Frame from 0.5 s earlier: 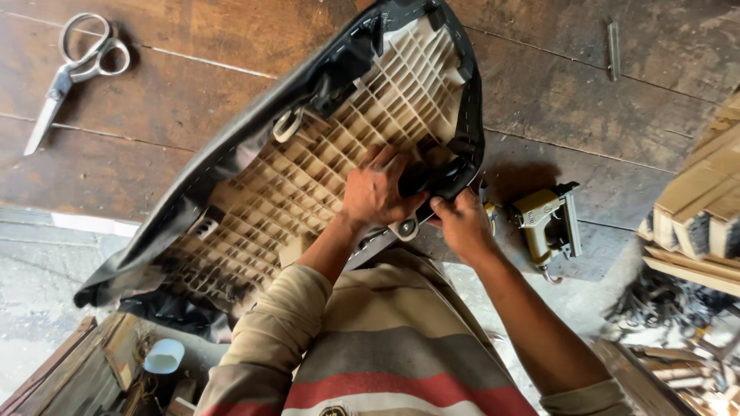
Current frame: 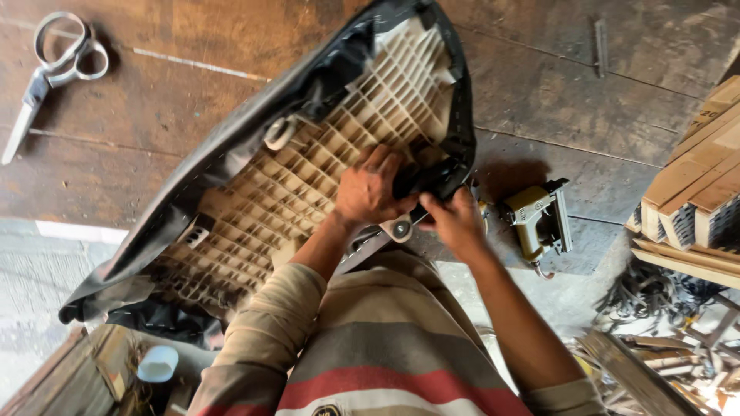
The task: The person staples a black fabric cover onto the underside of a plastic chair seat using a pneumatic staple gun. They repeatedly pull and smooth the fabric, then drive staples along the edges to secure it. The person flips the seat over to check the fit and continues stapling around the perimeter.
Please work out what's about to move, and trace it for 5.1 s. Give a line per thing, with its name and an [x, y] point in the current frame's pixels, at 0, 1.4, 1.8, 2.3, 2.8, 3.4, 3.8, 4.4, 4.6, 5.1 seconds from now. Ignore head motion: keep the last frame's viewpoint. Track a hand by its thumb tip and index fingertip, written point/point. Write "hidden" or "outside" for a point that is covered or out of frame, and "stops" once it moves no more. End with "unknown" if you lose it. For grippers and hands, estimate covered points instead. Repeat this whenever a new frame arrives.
plastic seat with black cover: [291, 183] [302, 221] [309, 226] [305, 226] [296, 217] [278, 191] [271, 178] [111, 111] [152, 114] [163, 162]
yellow pneumatic staple gun: [538, 222] [501, 196] [484, 208] [470, 214] [512, 254] [568, 220] [544, 212] [534, 207] stops
left hand: [415, 197]/[401, 156] [455, 207]/[444, 156] [460, 207]/[449, 150] [456, 201]/[447, 153] [454, 196]/[440, 138] [368, 261]/[350, 220] [346, 248]/[333, 229] [127, 80]/outside [222, 158]/outside unknown
right hand: [425, 195]/[432, 183] [510, 221]/[540, 221] [495, 233]/[520, 223] [488, 238]/[509, 228] [520, 274]/[536, 246] [547, 219]/[580, 200] [509, 207]/[553, 173] [485, 245]/[505, 230] [461, 248]/[479, 230] [415, 175]/[335, 145]

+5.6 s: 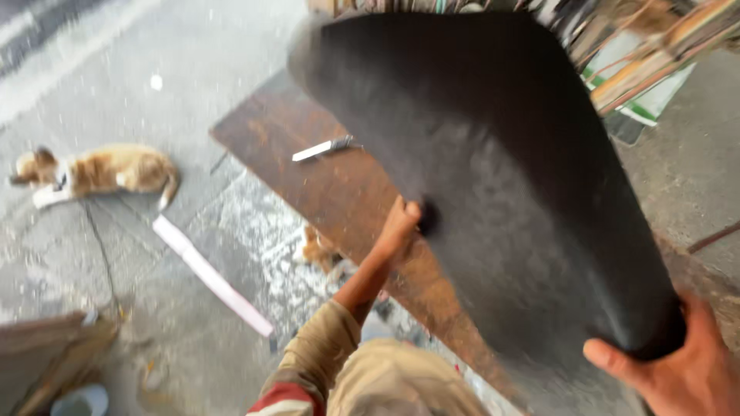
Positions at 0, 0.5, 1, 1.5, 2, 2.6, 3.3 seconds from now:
plastic seat with black cover: [509, 208] [495, 317] [523, 348] [518, 236] [507, 238] [502, 238] [492, 235]
left hand: [415, 203]/[425, 184] [414, 288]/[405, 270] [396, 292]/[412, 236] [426, 322]/[427, 310] [446, 321]/[440, 298] [442, 317]/[426, 307] [420, 315]/[429, 301]
right hand: [592, 346]/[664, 294] outside/[574, 390] outside/[628, 383] [568, 280]/[594, 273] [506, 370]/[542, 358] [504, 380]/[521, 377] [516, 399]/[532, 396]

